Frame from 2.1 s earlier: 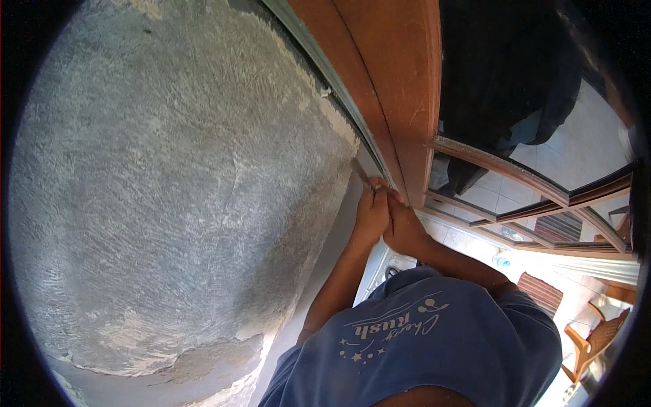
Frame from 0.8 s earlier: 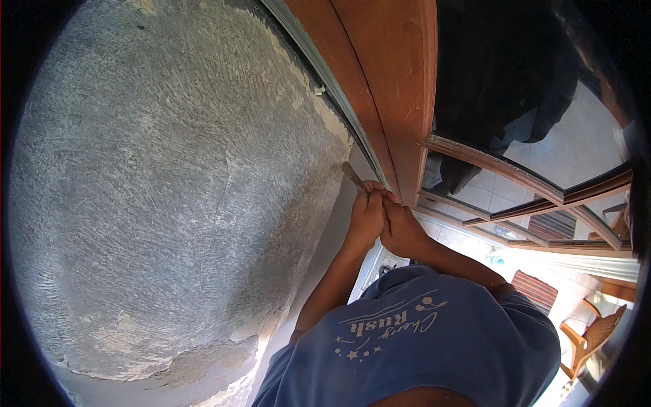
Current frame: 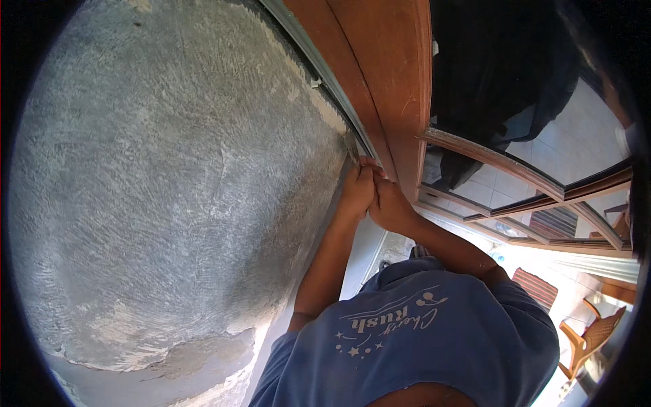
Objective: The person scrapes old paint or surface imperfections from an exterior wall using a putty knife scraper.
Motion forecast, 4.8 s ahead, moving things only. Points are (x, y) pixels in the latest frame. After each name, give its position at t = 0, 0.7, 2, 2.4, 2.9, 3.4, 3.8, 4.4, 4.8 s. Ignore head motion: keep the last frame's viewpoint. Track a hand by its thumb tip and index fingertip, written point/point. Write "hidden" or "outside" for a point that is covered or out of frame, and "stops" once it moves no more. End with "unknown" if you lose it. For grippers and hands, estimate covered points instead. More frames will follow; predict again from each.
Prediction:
metal putty knife scraper: (355, 157) (356, 159) (358, 160) (364, 178) (371, 188) (369, 193) (360, 192) (373, 198) (374, 192)
left hand: (371, 170)/(375, 166) (374, 172)/(378, 168) (373, 170)/(377, 170) (349, 248)/(348, 234) (298, 247)/(295, 230) (305, 242)/(301, 227) (306, 242)/(302, 227) (305, 233)/(304, 224) (309, 239)/(306, 226)
right hand: (371, 193)/(369, 181) (375, 195)/(373, 184) (372, 194)/(369, 187) (376, 199)/(376, 192) (376, 199)/(381, 201) (374, 205)/(378, 206) (367, 203)/(370, 209) (373, 200)/(378, 202) (390, 203)/(387, 191)

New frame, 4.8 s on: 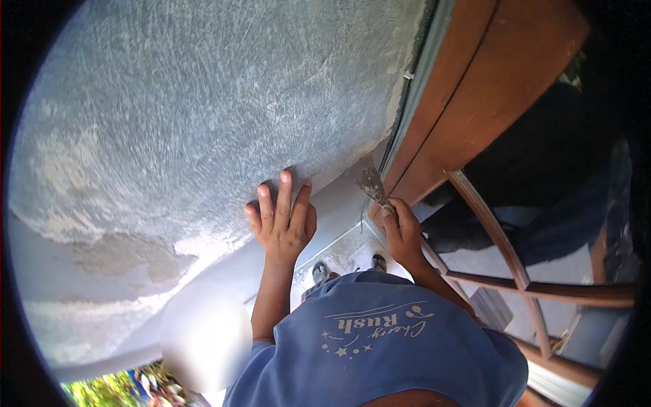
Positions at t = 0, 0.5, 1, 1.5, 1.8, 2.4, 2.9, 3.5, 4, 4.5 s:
metal putty knife scraper: (377, 194) (362, 195) (351, 192) (357, 198) (358, 196) (353, 195) (346, 194) (348, 198) stops
left hand: (301, 200)/(307, 186) (353, 201)/(364, 191) (343, 197)/(373, 201) (361, 203)/(383, 197) (353, 204)/(383, 210) (349, 202)/(379, 209) (348, 202)/(375, 206) (343, 203)/(372, 211) stops
right hand: (386, 213)/(388, 201) (370, 218)/(366, 211) (371, 221)/(364, 199) (376, 223)/(368, 216) (373, 221)/(368, 208) (368, 218)/(365, 209) (367, 215)/(361, 204) (363, 218)/(358, 211) stops

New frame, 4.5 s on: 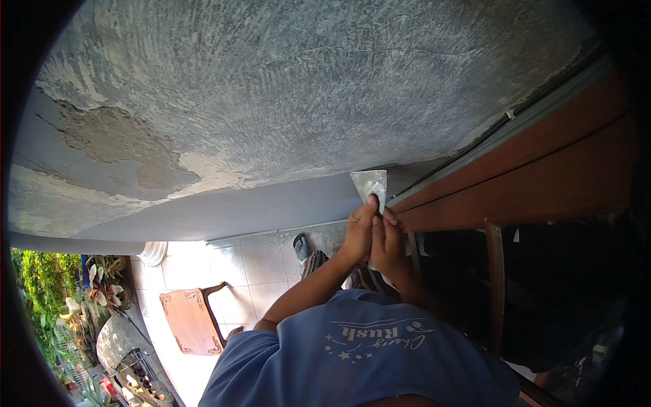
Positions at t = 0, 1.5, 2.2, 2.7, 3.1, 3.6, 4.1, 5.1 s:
right hand: (376, 219)/(375, 208) (377, 214)/(369, 199) (374, 211)/(367, 194) (383, 212)/(376, 196) (383, 216)/(379, 208) stops

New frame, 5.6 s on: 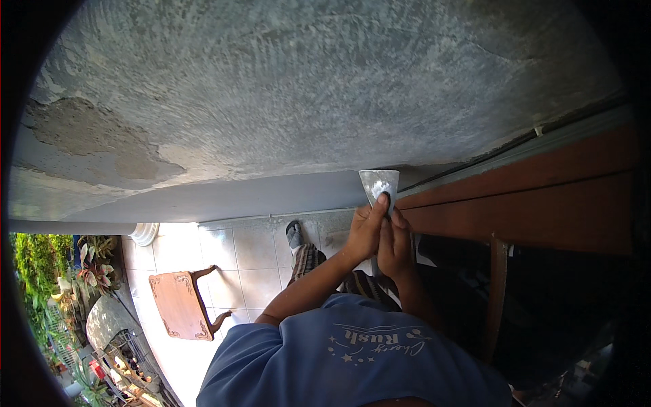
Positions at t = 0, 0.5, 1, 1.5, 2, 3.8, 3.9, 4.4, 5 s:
metal putty knife scraper: (384, 191) (345, 179) (366, 181) (389, 184) (387, 186) (385, 187) (379, 186) (349, 185) (387, 192)
left hand: (380, 194)/(397, 222) (343, 187)/(376, 202) (367, 187)/(397, 212) (381, 189)/(406, 220) (380, 191)/(403, 224) (378, 192)/(400, 224) (376, 190)/(398, 223) (344, 190)/(376, 218) (379, 194)/(398, 228)
right hand: (382, 220)/(380, 203) (361, 211)/(363, 192) (388, 220)/(388, 207) (397, 225)/(400, 215) (389, 230)/(396, 214) (391, 229)/(394, 215) (390, 227)/(392, 214) (366, 223)/(371, 205) (385, 231)/(389, 220)

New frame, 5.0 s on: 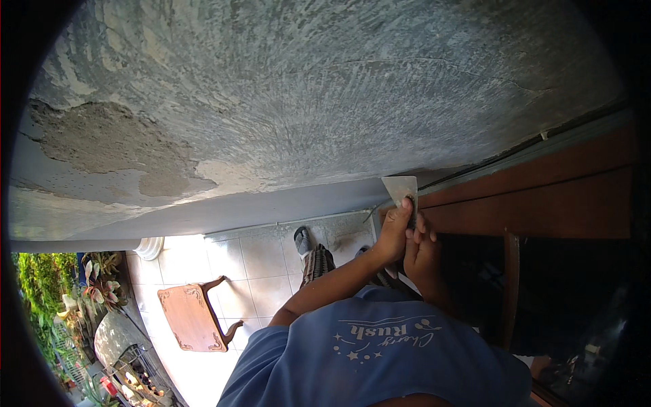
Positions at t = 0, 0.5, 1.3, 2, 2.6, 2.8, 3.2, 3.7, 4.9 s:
metal putty knife scraper: (406, 196) (400, 196) (406, 192) (399, 192) (395, 190) (394, 191) (404, 192) (406, 194) (413, 196)
left hand: (399, 199)/(417, 231) (397, 197)/(416, 228) (401, 196)/(419, 225) (397, 195)/(414, 225) (395, 193)/(409, 223) (395, 193)/(409, 222) (402, 196)/(428, 224) stops
right hand: (404, 234)/(408, 223) (404, 231)/(409, 217) (410, 230)/(412, 218) (400, 229)/(406, 211) (400, 228)/(400, 209) (401, 226)/(401, 208) (416, 230)/(411, 219) (416, 225)/(416, 220) (414, 229)/(416, 224)

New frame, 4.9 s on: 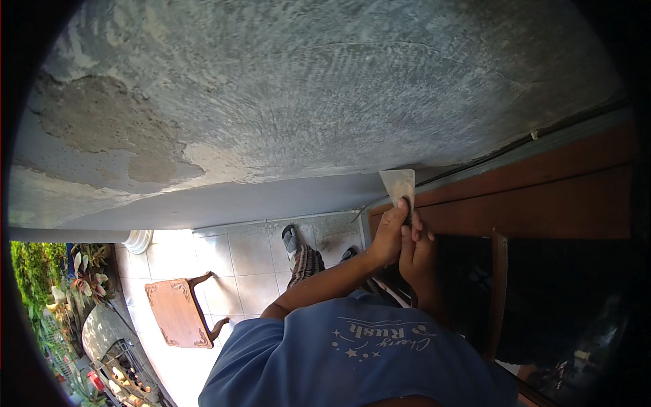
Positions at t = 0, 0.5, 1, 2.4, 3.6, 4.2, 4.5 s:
metal putty knife scraper: (403, 194) (366, 189) (355, 191) (359, 190) (374, 193) (366, 190) (382, 193)
left hand: (396, 200)/(414, 225) (368, 198)/(392, 221) (353, 197)/(380, 219) (360, 195)/(384, 220) (369, 197)/(392, 223) (365, 193)/(389, 217) (369, 196)/(393, 221)
right hand: (402, 228)/(405, 223) (380, 223)/(381, 208) (371, 223)/(372, 214) (373, 224)/(376, 213) (379, 227)/(384, 215) (376, 221)/(381, 208) (380, 223)/(382, 206)

